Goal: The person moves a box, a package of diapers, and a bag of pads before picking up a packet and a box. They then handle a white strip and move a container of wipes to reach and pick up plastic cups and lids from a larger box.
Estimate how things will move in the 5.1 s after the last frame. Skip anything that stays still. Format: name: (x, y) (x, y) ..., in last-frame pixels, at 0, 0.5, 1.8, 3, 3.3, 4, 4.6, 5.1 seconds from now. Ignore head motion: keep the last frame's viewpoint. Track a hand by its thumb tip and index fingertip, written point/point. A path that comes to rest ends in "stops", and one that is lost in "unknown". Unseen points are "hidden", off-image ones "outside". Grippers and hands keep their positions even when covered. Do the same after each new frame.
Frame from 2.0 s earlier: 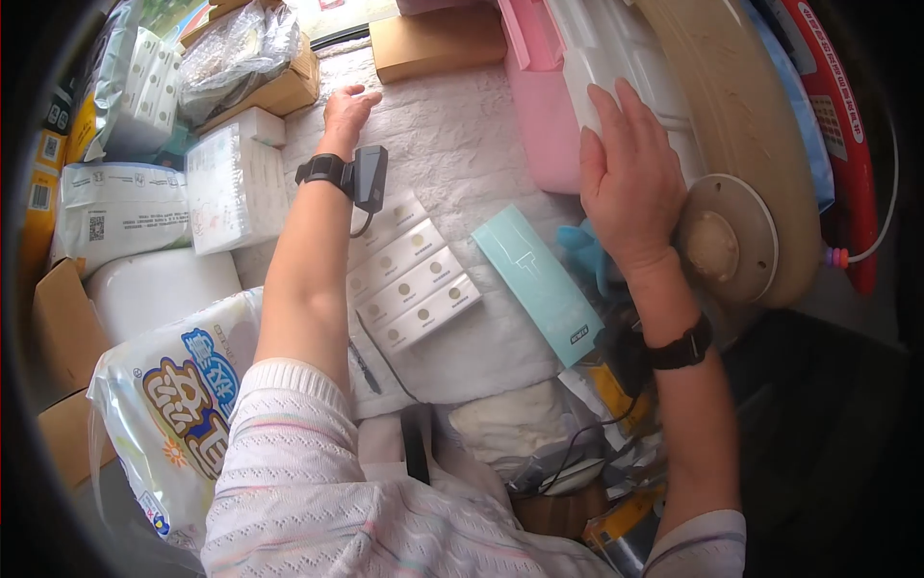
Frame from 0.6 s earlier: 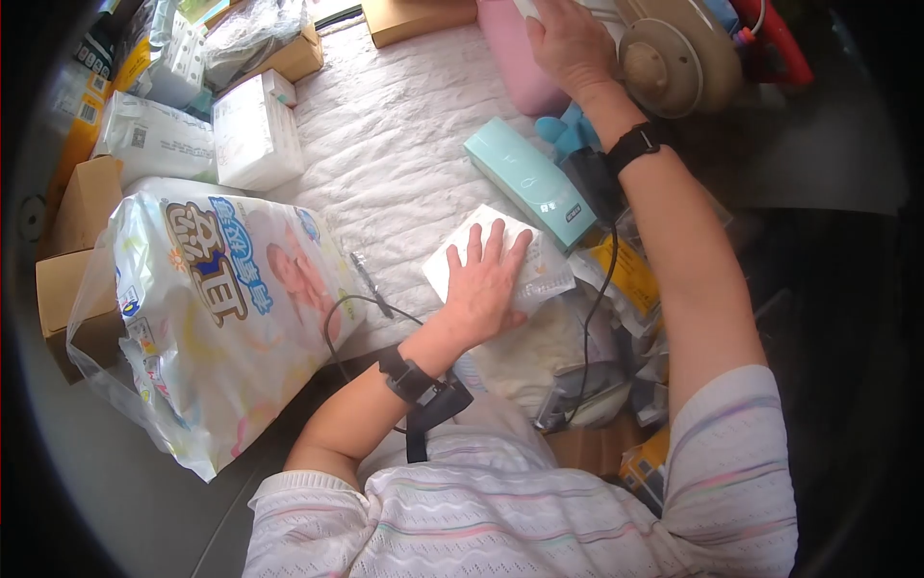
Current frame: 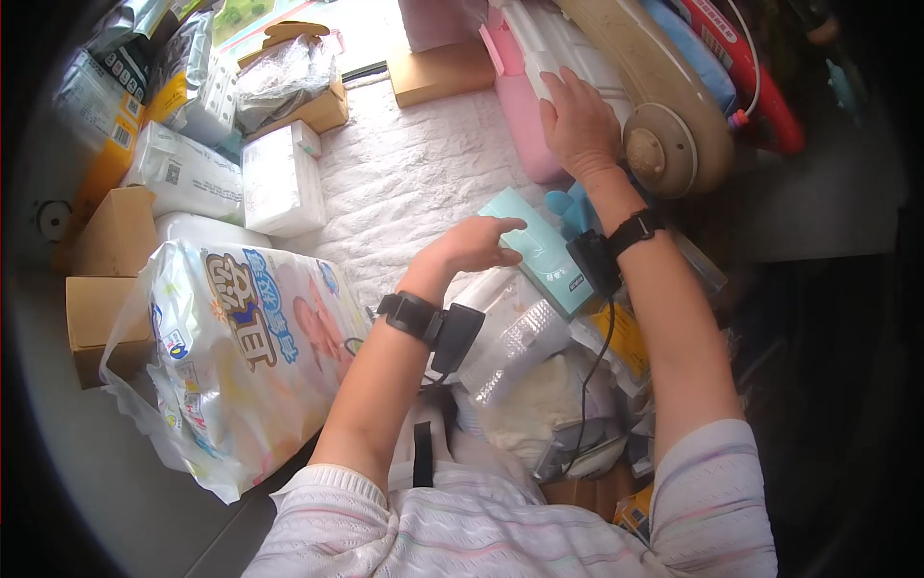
long teal box: (540, 251) (548, 254) (537, 214) (537, 214) (537, 214) (469, 149) (438, 59) (414, 15)
left hand: (522, 265)/(520, 223) (499, 251)/(542, 212) (430, 69)/(416, 53) (425, 62)/(420, 43) (469, 138)/(478, 133) (424, 169)/(457, 145) (406, 89)/(402, 65) (397, 56)/(390, 42)

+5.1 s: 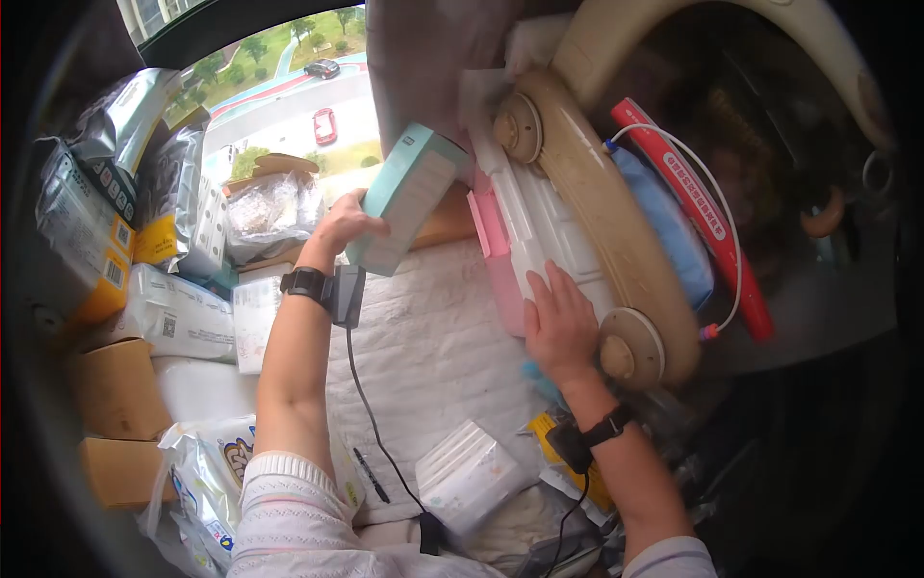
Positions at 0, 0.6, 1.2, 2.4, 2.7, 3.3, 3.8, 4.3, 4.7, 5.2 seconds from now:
long teal box: (406, 199) (468, 175) (538, 188) outside outside (581, 317) outside outside (534, 552) (532, 520)
left hand: (387, 230)/(380, 203) (431, 205)/(451, 190) (483, 193)/(501, 185) outside (537, 3)/outside (567, 313)/(557, 291) outside/(604, 570) outside/(486, 559) (529, 571)/(516, 538) (512, 547)/(508, 518)
right hand: (530, 302)/(536, 274) (534, 300)/(539, 274) (538, 304)/(544, 273) (533, 303)/(540, 278) (535, 305)/(542, 280) (546, 471)/(551, 444) outside outside outside/(516, 570) outside

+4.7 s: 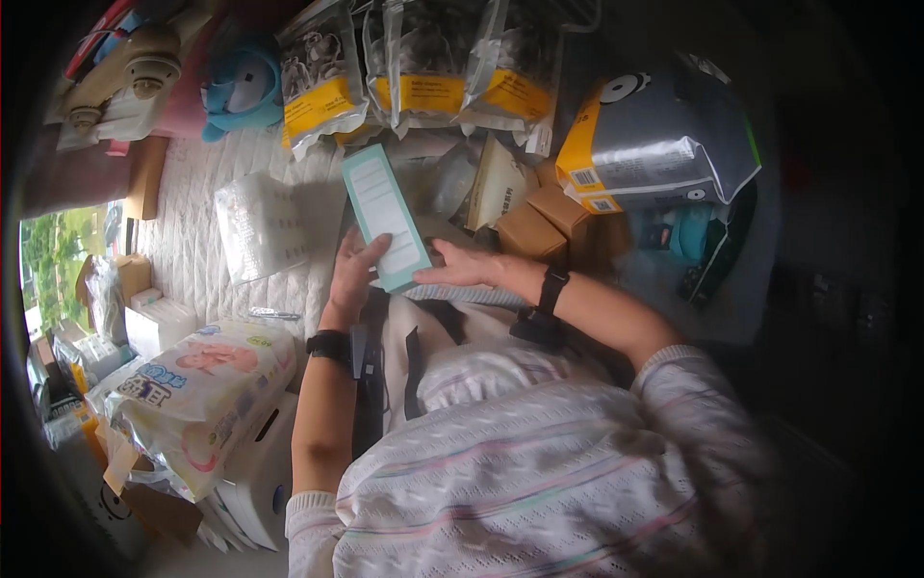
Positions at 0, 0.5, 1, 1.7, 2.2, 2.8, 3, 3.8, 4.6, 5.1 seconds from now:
long teal box: (385, 217) (383, 197) (382, 205) stops
brown cardboard box: (530, 234) (530, 254) (525, 260) (269, 218) (147, 230) (132, 196) (136, 182) (129, 183) stops
left hand: (385, 238)/(366, 225) (386, 236)/(366, 220) (363, 264)/(352, 248) (236, 256)/(241, 216) (137, 240)/(148, 235) (127, 192)/(138, 194) (128, 179)/(138, 175) (124, 212)/(129, 213) (127, 214)/(127, 219) (125, 214)/(122, 216)
right hand: (417, 274)/(421, 250) (544, 290)/(566, 255) (529, 282)/(552, 247) (247, 203)/(248, 158) (113, 188)/(105, 173) (127, 143)/(117, 144) stops

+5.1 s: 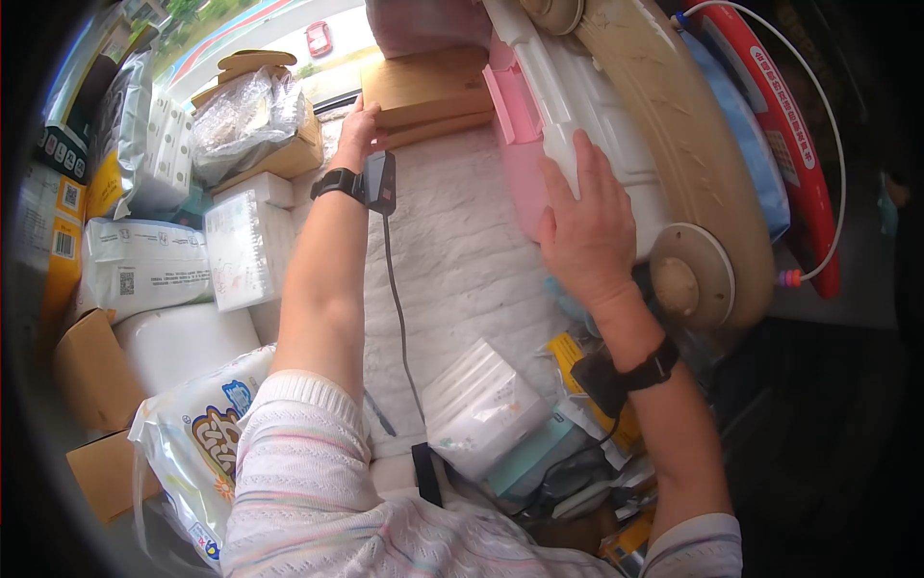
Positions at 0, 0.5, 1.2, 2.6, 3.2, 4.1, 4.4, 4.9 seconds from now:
brown cardboard box: hidden hidden (568, 540) (509, 460) (371, 204) (362, 202) (342, 176) (339, 181)
left hand: (380, 106)/(371, 92) (440, 188)/(422, 177) (541, 460)/(542, 433) (482, 524)/(503, 489) (363, 246)/(365, 241) (355, 220)/(318, 200) (374, 136)/(348, 117) (392, 141)/(376, 123)
right hand: (560, 202)/(552, 162) (557, 267)/(561, 226) (560, 567)/(572, 562) (559, 517)/(593, 460) (529, 509)/(532, 480) (563, 424)/(566, 396) (545, 233)/(538, 210) (553, 215)/(547, 194)

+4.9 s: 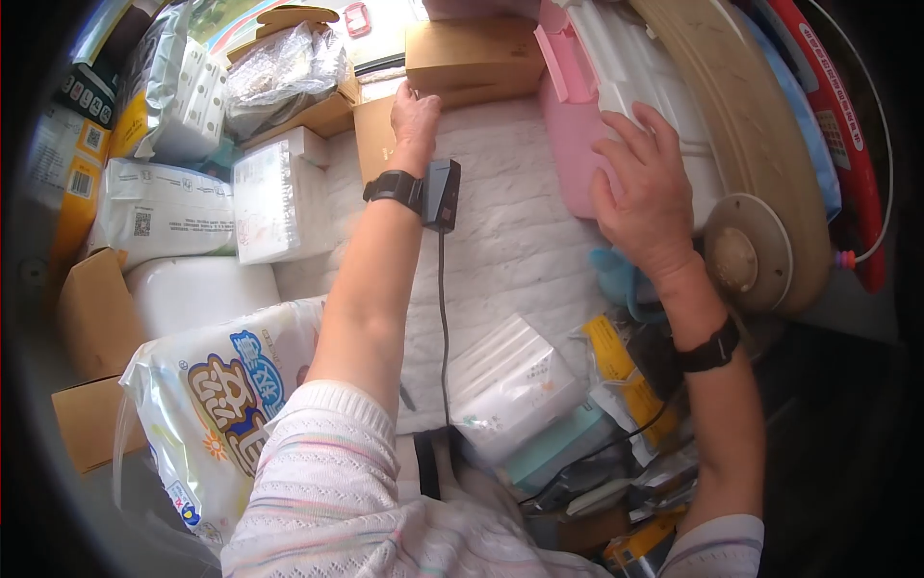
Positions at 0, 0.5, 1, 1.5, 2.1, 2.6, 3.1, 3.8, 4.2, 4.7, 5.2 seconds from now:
brown cardboard box: (378, 139) (395, 152) (389, 153) (375, 132) (379, 157) (389, 165) (400, 152) (390, 126) (391, 107) stops
left hand: (436, 100)/(419, 84) (437, 211)/(395, 171) (424, 211)/(381, 178) (431, 86)/(412, 69) (429, 114)/(405, 85) (414, 159)/(375, 136) (427, 146)/(392, 129) (433, 178)/(385, 145) (413, 159)/(385, 125) (404, 147)/(402, 116) (417, 142)/(428, 125)

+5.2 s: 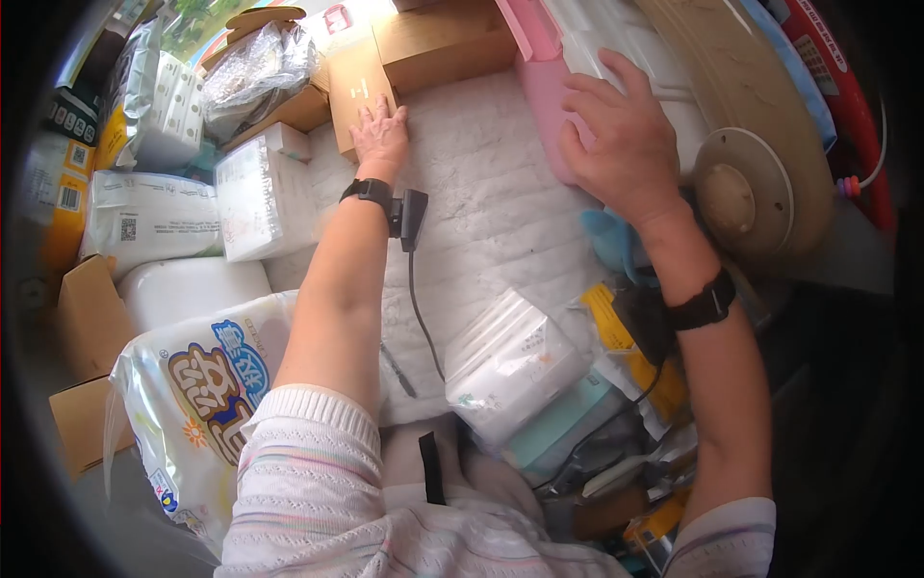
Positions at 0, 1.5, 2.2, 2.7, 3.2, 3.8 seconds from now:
brown cardboard box: (361, 91) (367, 110) stops
brown cardboard box: hidden (608, 503) (609, 504) (605, 511) (606, 513) (592, 571)
left hand: (393, 124)/(403, 107) (529, 476)/(542, 465) (527, 488)/(541, 478) (544, 496)/(556, 483) (528, 486)/(537, 474) (510, 489)/(521, 474)
right hand: (578, 123)/(578, 107) (592, 524)/(613, 522) (585, 520)/(608, 520) (588, 524)/(609, 527) (585, 525)/(604, 527) outside/(619, 577)

